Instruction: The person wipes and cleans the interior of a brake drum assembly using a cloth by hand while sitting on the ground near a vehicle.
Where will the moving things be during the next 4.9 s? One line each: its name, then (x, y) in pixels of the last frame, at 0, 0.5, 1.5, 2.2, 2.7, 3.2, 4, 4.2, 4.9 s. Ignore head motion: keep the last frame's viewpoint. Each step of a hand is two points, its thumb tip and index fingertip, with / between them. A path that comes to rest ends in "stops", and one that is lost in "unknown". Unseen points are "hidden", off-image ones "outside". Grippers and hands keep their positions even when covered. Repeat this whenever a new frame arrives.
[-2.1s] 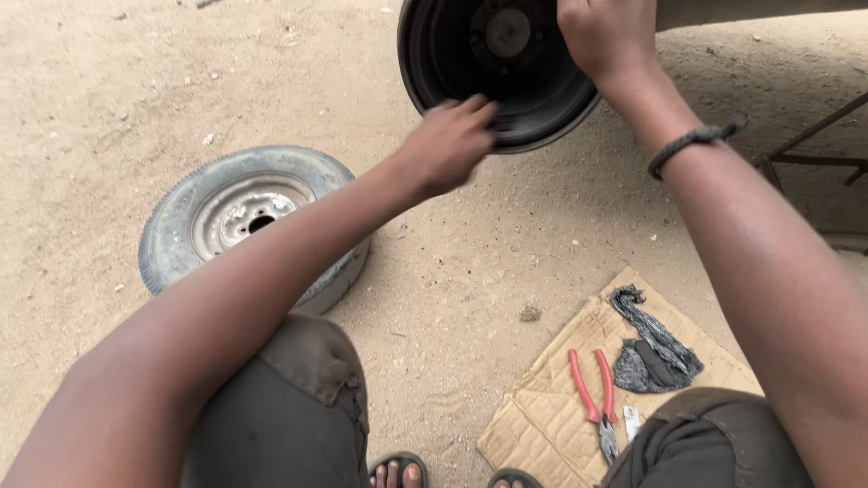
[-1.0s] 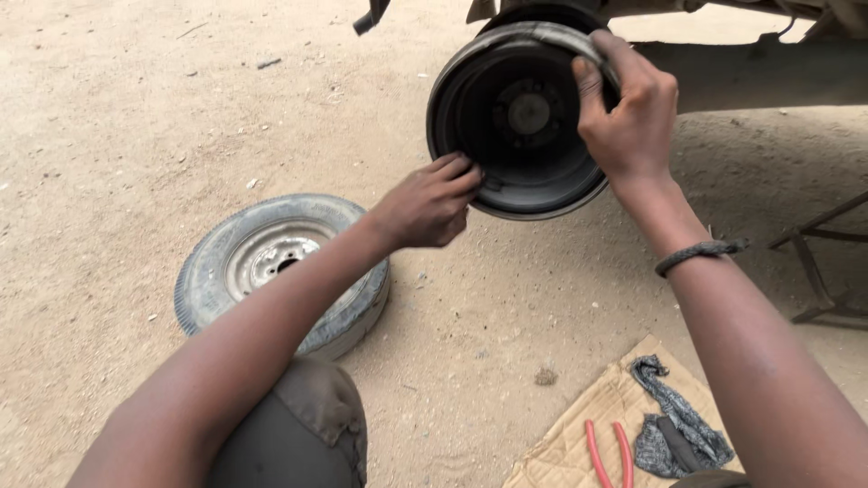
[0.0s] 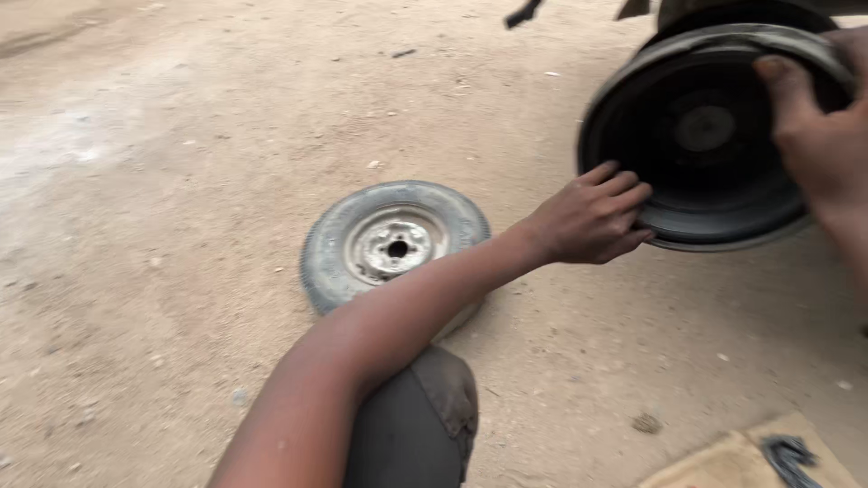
black metal brake drum: (712, 137) (659, 146) (642, 142) (643, 144) (639, 148) (641, 145) (635, 154) (624, 133) (633, 139)
small dark scrap of abrasive cloth: hidden hidden (591, 212) (651, 230) (648, 226) (653, 221) hidden hidden (633, 211)
left hand: (648, 242)/(615, 217) (573, 263)/(580, 197) (578, 254)/(580, 215) (651, 296)/(638, 228) (645, 297)/(645, 225) (665, 289)/(657, 211) (591, 251)/(555, 234) (601, 241)/(559, 223) (661, 242)/(608, 236)
right hand: (774, 89)/(781, 83) (746, 142)/(745, 174) (727, 150)/(718, 202) (737, 153)/(718, 196) (732, 155)/(714, 192) (732, 156)/(718, 200) (689, 82)/(692, 72) (710, 107)/(708, 96) (659, 80)/(674, 59)

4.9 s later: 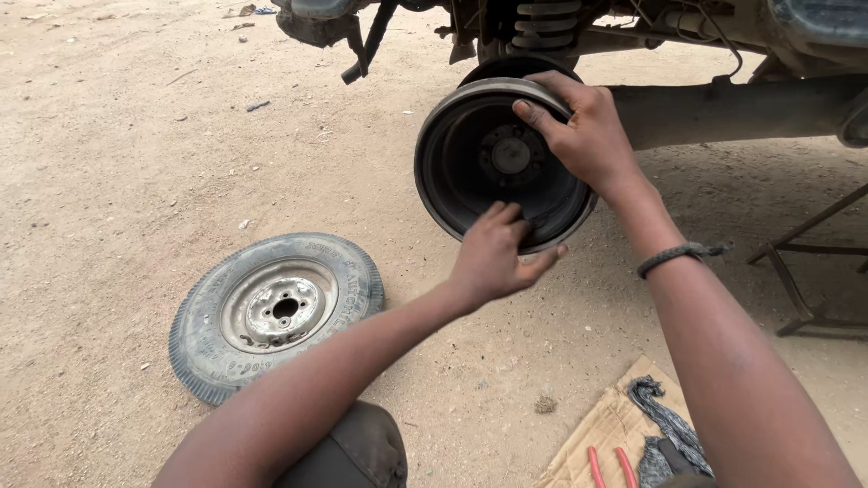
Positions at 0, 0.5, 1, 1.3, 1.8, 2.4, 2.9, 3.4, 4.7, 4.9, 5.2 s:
small dark scrap of abrasive cloth: (525, 224) (517, 226) (509, 229) (477, 220) hidden hidden hidden hidden hidden hidden hidden
left hand: (554, 246)/(511, 249) (569, 281)/(518, 240) (543, 282)/(507, 227) (496, 271)/(478, 226) (509, 279)/(491, 236) (494, 261)/(475, 228) (487, 261)/(470, 222) (511, 269)/(501, 224) (501, 266)/(471, 231) (544, 268)/(525, 232) (508, 266)/(473, 246)
right hand: (514, 113)/(521, 92) (534, 101)/(541, 88) (552, 121)/(560, 111) (568, 137)/(575, 129) (598, 156)/(601, 147) (583, 186)/(590, 180) (581, 190)/(591, 186) (574, 195)/(595, 187) (561, 205)/(557, 212) (567, 201)/(560, 218) (564, 208)/(559, 210)

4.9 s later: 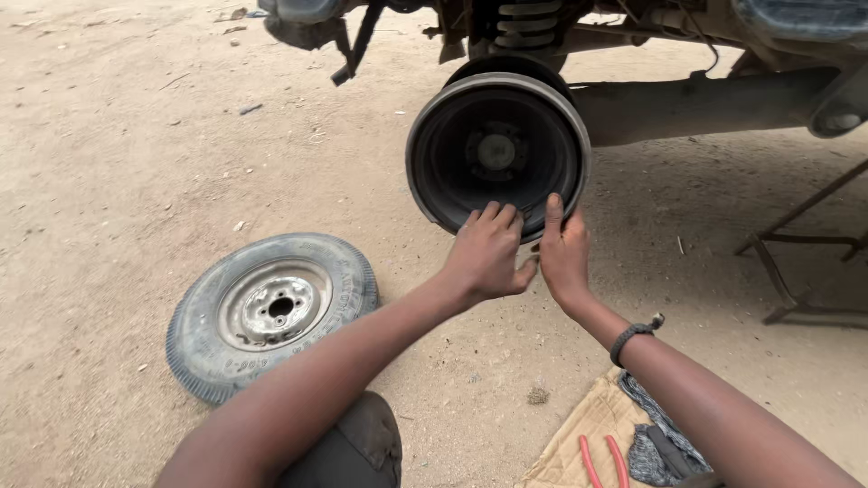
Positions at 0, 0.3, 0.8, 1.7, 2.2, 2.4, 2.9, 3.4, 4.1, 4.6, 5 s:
black metal brake drum: (498, 159) (494, 162) (487, 159) (499, 156) (509, 152) (506, 143) (496, 155) stops
small dark scrap of abrasive cloth: hidden hidden hidden hidden (465, 196) (473, 200) (494, 209) (514, 218) (528, 211) (539, 206) (481, 219)
left hand: (529, 262)/(510, 227) (494, 261)/(460, 242) (477, 251)/(444, 223) (484, 60)/(488, 79) (497, 53)/(482, 108) (489, 53)/(478, 99) (506, 59)/(479, 98) (515, 59)/(488, 103) (515, 62)/(484, 105) (517, 57)/(492, 101) (516, 53)/(488, 103)
right hand: (550, 195)/(544, 212) (546, 202)/(542, 204) (545, 186)/(592, 172) (463, 237)/(493, 205) (444, 226)/(469, 193) (512, 245)/(537, 213) (518, 250)/(548, 214) (501, 264)/(516, 216) (539, 252)/(575, 217) (536, 261)/(548, 213) (465, 275)/(486, 217)

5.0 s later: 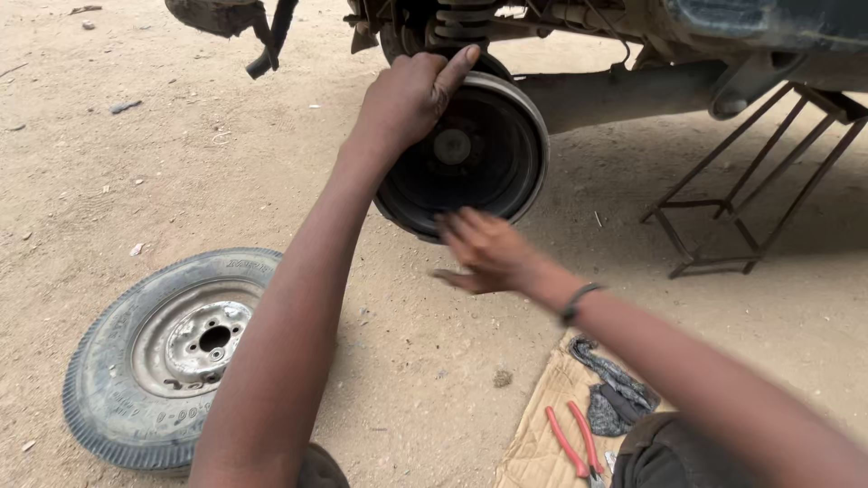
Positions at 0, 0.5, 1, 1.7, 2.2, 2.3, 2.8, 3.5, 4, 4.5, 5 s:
small dark scrap of abrasive cloth: (442, 220) (421, 218) (421, 215) (473, 219) (472, 220) (472, 220) (472, 221) hidden hidden hidden (484, 216)
right hand: (432, 278)/(446, 217) (400, 270)/(426, 221) (403, 251)/(429, 219) (461, 258)/(489, 225) (432, 250)/(452, 220) (479, 249)/(500, 216) (450, 259)/(473, 223) (453, 255)/(491, 230) (451, 249)/(486, 222) (443, 251)/(475, 233) (464, 253)/(471, 216)

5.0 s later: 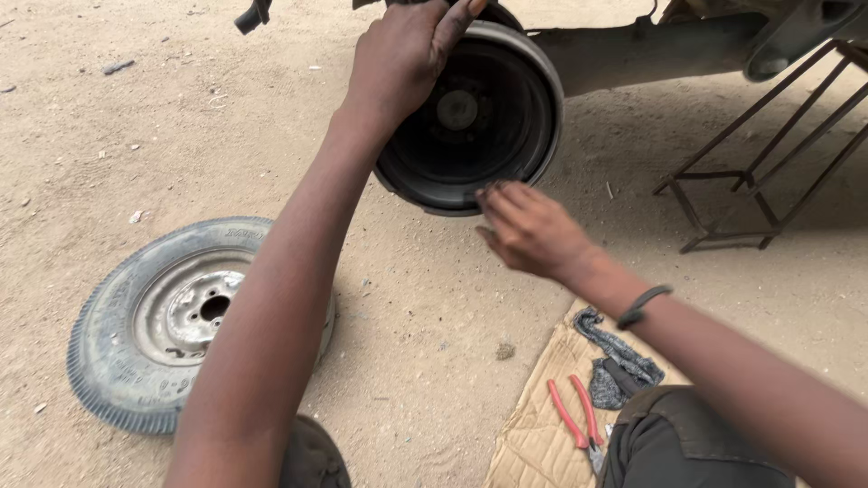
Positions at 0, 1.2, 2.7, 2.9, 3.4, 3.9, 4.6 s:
black metal brake drum: (467, 119) (466, 123) (479, 125) (465, 122) (472, 122) (477, 124) (488, 113)
small dark scrap of abrasive cloth: (488, 190) (435, 188) (459, 189) hidden hidden hidden (486, 203)
left hand: (468, 14)/(441, 51) (483, 10)/(473, 27) (431, 62)/(424, 51) (427, 56)/(418, 46) (523, 50)/(505, 15) (536, 49)/(516, 24) (533, 55)/(510, 24)
right hand: (467, 229)/(474, 190) (379, 230)/(427, 192) (401, 244)/(455, 203) (451, 237)/(493, 200) (477, 207)/(503, 180) (479, 215)/(512, 188) (471, 254)/(491, 213)

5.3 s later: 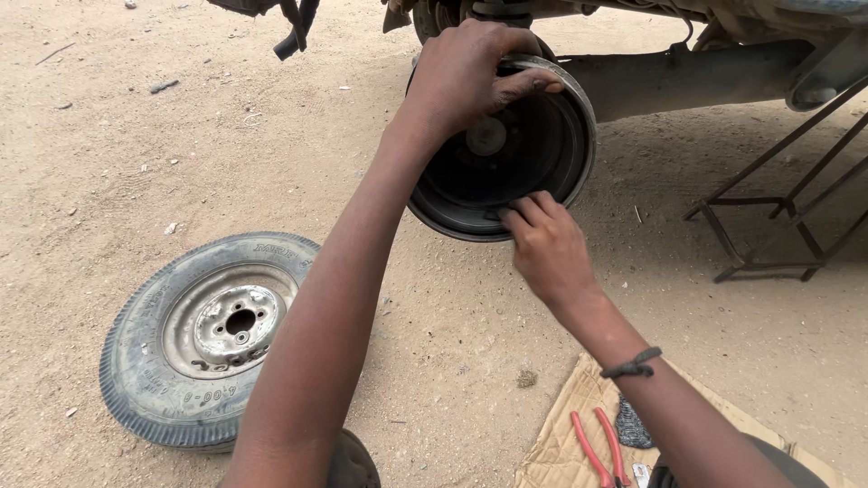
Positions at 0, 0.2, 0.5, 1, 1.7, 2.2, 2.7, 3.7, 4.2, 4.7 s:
black metal brake drum: (498, 148) (494, 149) (494, 149) (496, 141) (492, 145) (483, 140) (492, 138) (487, 131) (491, 142) (502, 134)
small dark scrap of abrasive cloth: (495, 213) (459, 210) (509, 201) (510, 204) (496, 209) (509, 197) (506, 201) (468, 214) (460, 237) (445, 292)
left hand: (557, 90)/(533, 50) (554, 94)/(529, 56) (554, 91)/(530, 56) (562, 87)/(530, 45) (562, 89)/(526, 46) (565, 82)/(529, 46) (574, 88)/(541, 43) (571, 79)/(543, 29) (573, 82)/(537, 51) (573, 84)/(538, 59)
right hand: (518, 218)/(506, 208) (443, 236)/(463, 211) (470, 247)/(504, 197) (473, 251)/(502, 211) (468, 240)/(493, 218) (481, 223)/(505, 197) (492, 236)/(512, 208) (464, 256)/(478, 212) (471, 270)/(474, 231) (526, 181)/(532, 158)

